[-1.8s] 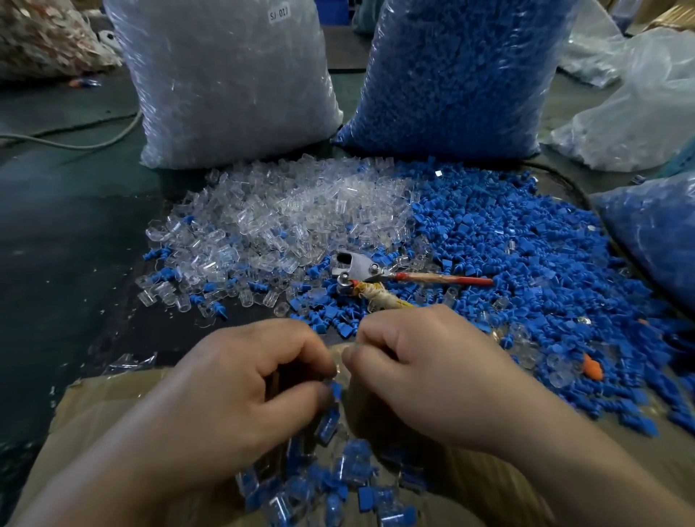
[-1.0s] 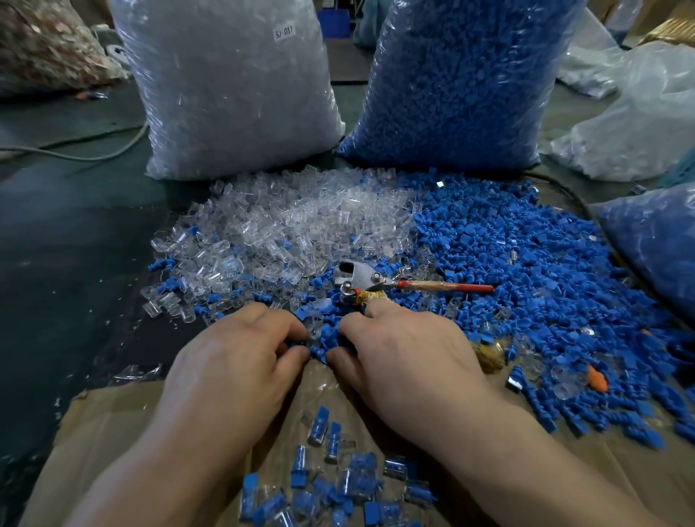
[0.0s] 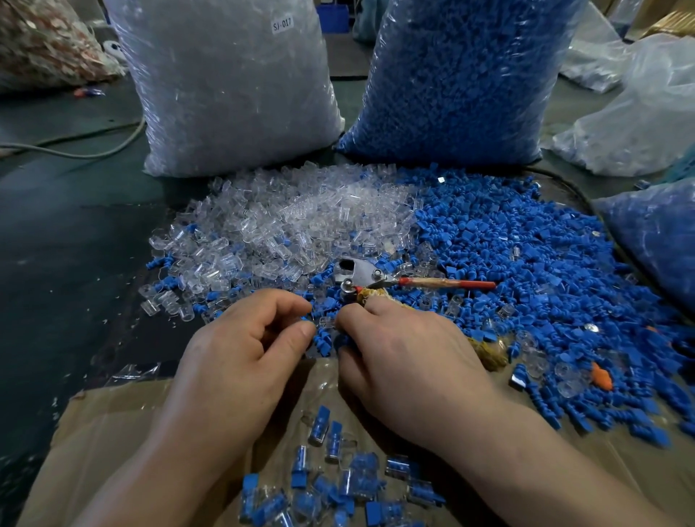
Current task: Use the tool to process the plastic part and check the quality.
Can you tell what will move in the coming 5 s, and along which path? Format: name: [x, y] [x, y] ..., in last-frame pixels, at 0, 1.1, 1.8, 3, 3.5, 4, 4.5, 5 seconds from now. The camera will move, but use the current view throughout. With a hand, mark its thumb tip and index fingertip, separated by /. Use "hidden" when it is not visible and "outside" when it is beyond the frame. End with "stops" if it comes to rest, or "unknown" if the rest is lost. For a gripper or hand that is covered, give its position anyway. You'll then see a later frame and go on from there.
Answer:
pliers with red and yellow-wrapped handles: [394, 290] [394, 290] [394, 290] [394, 296] [400, 266] [358, 311] [364, 320] [388, 294]
blue and clear plastic part: hidden [372, 311] [331, 331] [317, 324] [306, 312] [275, 295] [283, 303] [282, 313]
left hand: [310, 327]/[315, 304] [307, 328]/[309, 329] [321, 332]/[326, 327] [312, 334]/[309, 320] [302, 332]/[298, 311] [276, 311]/[264, 293] [286, 320]/[278, 302] [273, 327]/[278, 317]
right hand: [329, 337]/[335, 320] [367, 283]/[352, 315] [335, 330]/[342, 317] [393, 316]/[424, 248] [410, 294]/[411, 244] [376, 342]/[366, 278] [369, 354]/[355, 308] [389, 321]/[404, 283]

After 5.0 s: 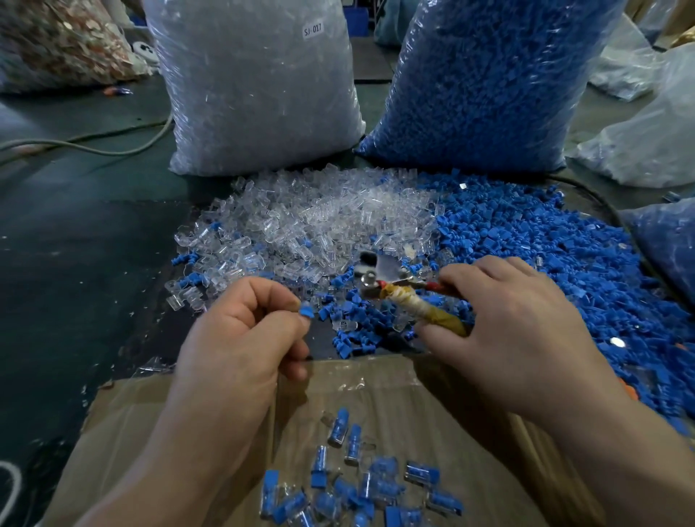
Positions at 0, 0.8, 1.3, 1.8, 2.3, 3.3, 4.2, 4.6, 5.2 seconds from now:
pliers with red and yellow-wrapped handles: [413, 298] [434, 291] stops
blue and clear plastic part: [305, 312] [368, 333] [374, 343] [359, 419] [343, 422] stops
blue and clear plastic part: hidden hidden hidden hidden hidden [377, 306] [358, 330] [356, 332] [351, 337]
left hand: [296, 325]/[303, 316] [352, 342]/[362, 319] [379, 353]/[369, 352] [368, 413]/[340, 404] [341, 352]/[350, 327] [344, 316]/[320, 312] [356, 348]/[360, 325] [363, 355]/[358, 329] [353, 351]/[347, 328]
right hand: [413, 324]/[426, 287] [380, 328]/[385, 341] [381, 358]/[393, 387] [349, 349]/[379, 328] [338, 342]/[349, 327] [372, 309]/[364, 309] [360, 337]/[353, 319] [364, 329]/[346, 319] [402, 321]/[425, 241]

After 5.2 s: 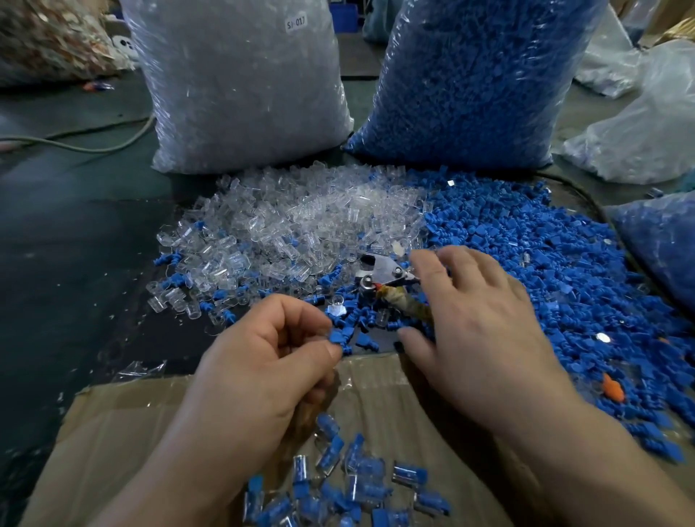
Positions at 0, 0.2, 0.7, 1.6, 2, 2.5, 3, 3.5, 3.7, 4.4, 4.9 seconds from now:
pliers with red and yellow-wrapped handles: [408, 293] [410, 296] [372, 311] [375, 326] [403, 301] [402, 289] stops
blue and clear plastic part: [336, 338] [330, 328] [301, 303] [298, 313] [307, 329] [344, 334] [338, 325] [332, 352] [331, 395] [327, 409] [327, 409]
left hand: [338, 352]/[331, 328] [326, 347]/[322, 320] [296, 327]/[298, 305] [292, 331]/[296, 304] [301, 340]/[308, 330] [339, 346]/[345, 323] [323, 308]/[320, 352] [345, 350]/[334, 348] [340, 390]/[332, 384] [328, 340]/[332, 302] [312, 319]/[310, 301]
right hand: [388, 320]/[411, 240] [397, 321]/[423, 261] [383, 342]/[379, 284] [363, 359]/[365, 323] [393, 325]/[407, 278] [345, 347]/[356, 348] [339, 331]/[347, 343] [371, 331]/[388, 354] [355, 335]/[368, 312] [362, 336]/[360, 339] [366, 294]/[359, 312]

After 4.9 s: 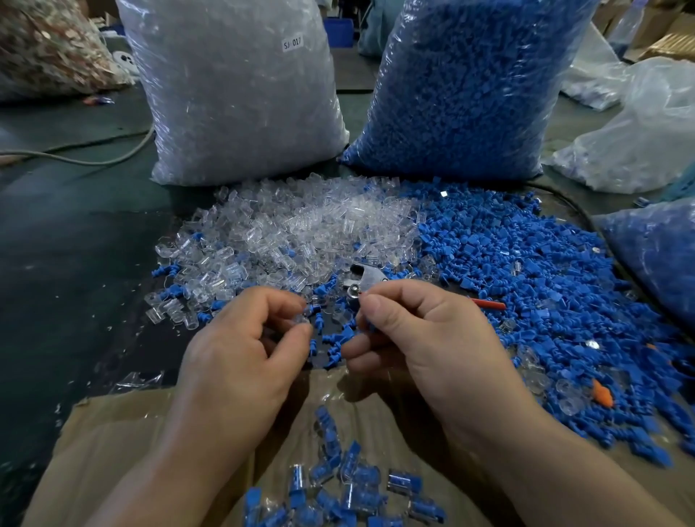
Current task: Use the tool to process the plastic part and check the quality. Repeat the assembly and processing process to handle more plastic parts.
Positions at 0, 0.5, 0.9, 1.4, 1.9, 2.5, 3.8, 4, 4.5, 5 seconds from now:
pliers with red and yellow-wrapped handles: [395, 300] [395, 300] [395, 300] [395, 300] [400, 303] [368, 332] [395, 300] stops
blue and clear plastic part: [301, 319] [320, 317] [335, 328] [336, 346] [323, 335] [291, 314] [342, 346] [349, 335] [354, 352] [346, 409]
left hand: [310, 328]/[308, 311] [326, 332]/[314, 309] [333, 338]/[322, 331] [340, 360]/[337, 332] [316, 347]/[321, 327] [290, 325]/[294, 305] [337, 352]/[341, 328] [346, 351]/[355, 333] [350, 353]/[351, 349] [347, 406]/[333, 406]
right hand: [363, 303]/[356, 321] [369, 306]/[357, 312] [344, 335]/[339, 323] [348, 345]/[325, 325] [393, 325]/[407, 277] [377, 362]/[368, 304] [353, 351]/[363, 322] [349, 352]/[357, 352] [354, 345]/[365, 384] [338, 365]/[363, 345]

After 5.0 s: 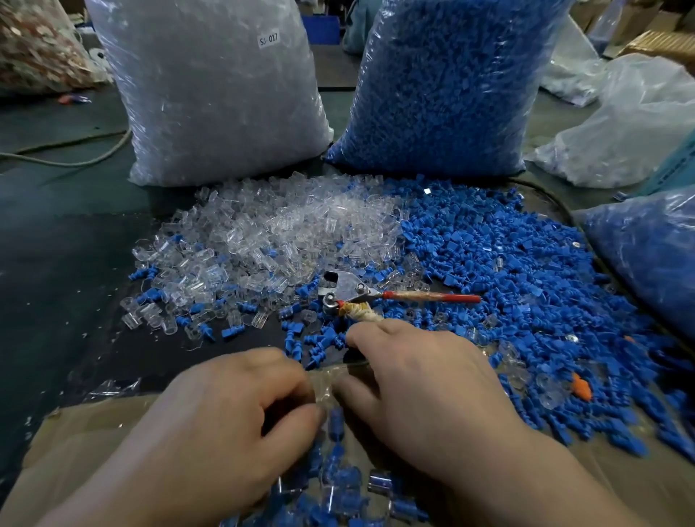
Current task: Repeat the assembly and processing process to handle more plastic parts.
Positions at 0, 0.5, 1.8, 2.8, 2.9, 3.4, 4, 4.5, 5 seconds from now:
pliers with red and yellow-wrapped handles: [376, 306] [376, 306] [376, 306] [376, 306] [376, 306] [376, 306] [376, 306] [376, 305] [353, 302]
blue and clear plastic part: [325, 411] [305, 420] stops
blue and clear plastic part: hidden hidden [282, 309] [305, 325] [313, 333] [316, 331] [304, 350] [296, 334] [269, 306]
left hand: [324, 408]/[312, 408] [302, 364]/[314, 338] [271, 318]/[278, 297] [292, 342]/[306, 322] [302, 353]/[314, 333] [330, 347]/[315, 315] [314, 363]/[317, 340] [287, 343]/[291, 337] [262, 315]/[269, 303]
right hand: [317, 367]/[343, 345] [293, 361]/[307, 336] [341, 318]/[330, 315] [327, 325]/[317, 285] [317, 334]/[304, 303] [322, 339]/[313, 318] [315, 362]/[290, 330] [368, 331]/[383, 271] [361, 334]/[357, 275]

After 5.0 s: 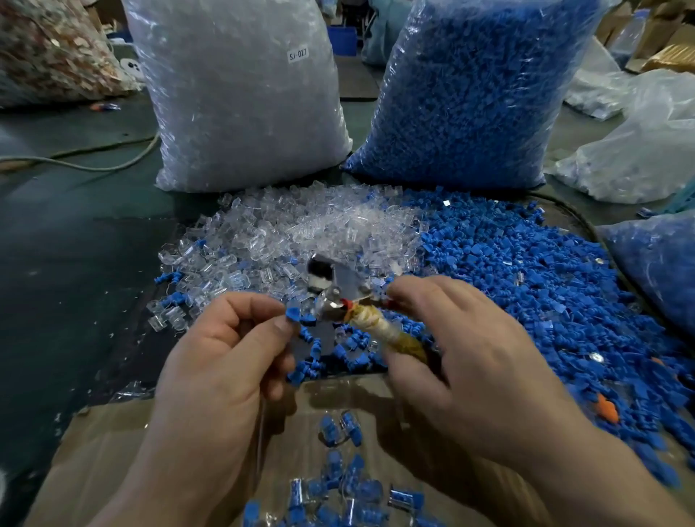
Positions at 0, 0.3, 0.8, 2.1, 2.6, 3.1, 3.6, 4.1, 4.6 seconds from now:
pliers with red and yellow-wrapped handles: [376, 316] [366, 337] [370, 337] [401, 321] [407, 319] stops
blue and clear plastic part: [292, 316] [292, 321] [291, 315] [309, 351] [344, 346] [348, 359] [336, 432] hidden hidden
left hand: [285, 325]/[292, 314] [284, 327]/[293, 315] [285, 327]/[283, 314] [302, 357]/[305, 342] [335, 344]/[341, 342] [346, 370]/[336, 354] [329, 444]/[337, 418] [278, 325]/[244, 303] [311, 359]/[250, 291]
right hand: [383, 348]/[379, 289] [377, 368]/[360, 300] [382, 377]/[358, 299] [386, 344]/[401, 293] [347, 345]/[358, 357] [348, 360]/[360, 404] [326, 424]/[331, 420] [339, 382]/[386, 394] [317, 375]/[361, 333]

